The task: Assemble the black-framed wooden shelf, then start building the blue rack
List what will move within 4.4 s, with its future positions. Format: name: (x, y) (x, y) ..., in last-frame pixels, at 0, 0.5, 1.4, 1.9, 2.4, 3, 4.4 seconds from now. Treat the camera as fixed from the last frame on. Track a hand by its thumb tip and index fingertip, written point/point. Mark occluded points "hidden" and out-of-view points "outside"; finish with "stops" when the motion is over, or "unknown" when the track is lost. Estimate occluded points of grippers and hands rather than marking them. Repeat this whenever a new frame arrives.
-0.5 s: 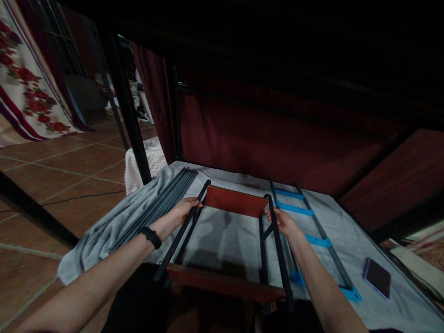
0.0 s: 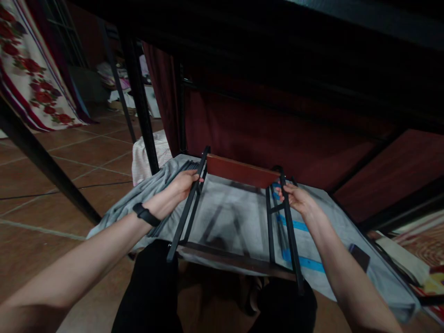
black-framed wooden shelf: (237, 208) (239, 184) (245, 195) (247, 199) (244, 197) (242, 193) (241, 191)
left hand: (200, 177)/(203, 173) (203, 166)/(203, 157) (201, 202)/(201, 190) (200, 208)/(200, 195) (195, 207)/(194, 195) (199, 206)/(197, 193) (200, 205)/(198, 198)
right hand: (282, 188)/(281, 184) (304, 168)/(295, 173) (311, 203)/(304, 206) (315, 212)/(307, 214) (308, 214)/(299, 216) (308, 215)/(295, 215) (268, 253)/(264, 251)

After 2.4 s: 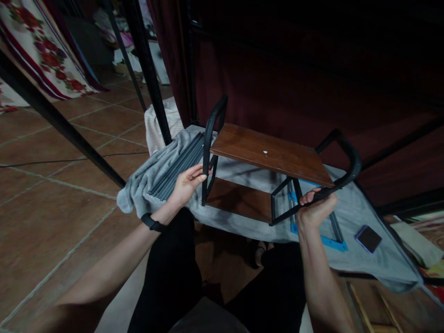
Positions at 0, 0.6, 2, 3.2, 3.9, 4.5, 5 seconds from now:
left hand: (207, 177)/(206, 165) (211, 177)/(209, 164) (212, 175)/(210, 169) (207, 174)/(208, 167) (202, 144)/(199, 140) stops
right hand: (328, 191)/(317, 193) (328, 193)/(313, 192) (275, 224)/(272, 222) (344, 177)/(332, 173) (342, 183)/(337, 182) (342, 185)/(337, 188) (339, 185)/(333, 186)

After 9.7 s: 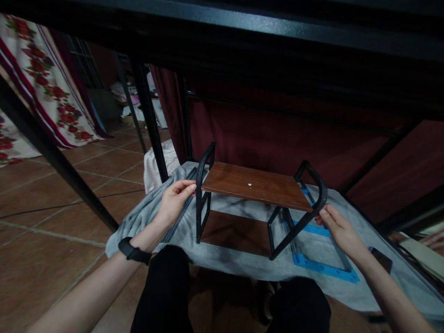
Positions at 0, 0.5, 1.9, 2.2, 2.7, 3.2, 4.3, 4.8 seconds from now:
left hand: (197, 187)/(196, 185) (198, 186)/(195, 185) (198, 186)/(194, 180) (199, 186)/(195, 181) (199, 186)/(195, 181) (197, 186)/(194, 179) (199, 195)/(199, 187) (195, 224)/(193, 222)
right hand: (321, 211)/(318, 218) (320, 210)/(318, 218) (322, 204)/(320, 215) (323, 209)/(321, 213) (320, 206)/(322, 214) (322, 208)/(315, 210) (305, 221)/(307, 209) (311, 235)/(308, 221)

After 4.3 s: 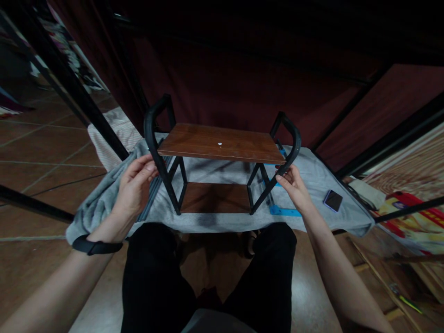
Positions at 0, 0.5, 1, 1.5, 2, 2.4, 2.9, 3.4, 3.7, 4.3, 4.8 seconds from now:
left hand: (155, 166)/(154, 157) (166, 200)/(164, 198) (176, 209)/(175, 213) (176, 210)/(174, 212) unknown
right hand: (277, 177)/(280, 165) (282, 189)/(280, 178) (261, 207)/(259, 206) (255, 210)/(255, 213) stops

